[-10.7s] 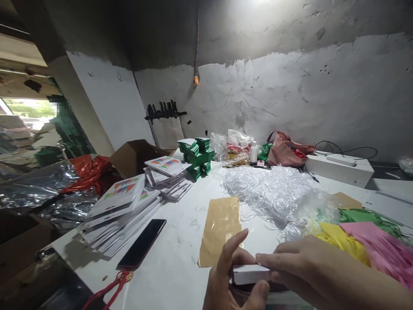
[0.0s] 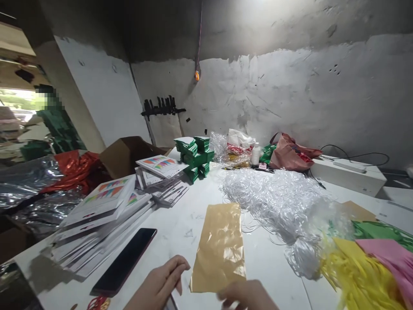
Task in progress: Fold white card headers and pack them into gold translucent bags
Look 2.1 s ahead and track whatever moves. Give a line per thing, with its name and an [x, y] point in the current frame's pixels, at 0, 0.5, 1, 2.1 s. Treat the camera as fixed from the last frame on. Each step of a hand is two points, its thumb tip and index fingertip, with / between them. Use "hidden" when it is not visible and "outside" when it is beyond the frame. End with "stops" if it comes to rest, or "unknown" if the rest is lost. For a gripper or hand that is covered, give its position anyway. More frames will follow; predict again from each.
white card packet with colorful bunting print: [171, 303] [190, 261] [199, 245] hidden
glossy gold flat bag: [220, 245] [220, 231] [224, 216] [230, 205]
left hand: [187, 261]/[189, 275] [203, 229]/[202, 224] [215, 237]/[221, 233] [220, 230]/[228, 230]

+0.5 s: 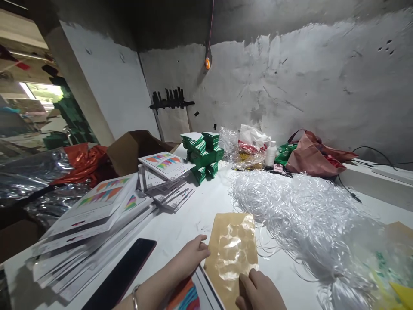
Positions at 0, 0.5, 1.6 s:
white card packet with colorful bunting print: [194, 294] [205, 279] hidden
glossy gold flat bag: [232, 257] [241, 246] [254, 241]
left hand: [211, 251]/[209, 240] [226, 268]/[234, 261] [237, 273]/[245, 267]

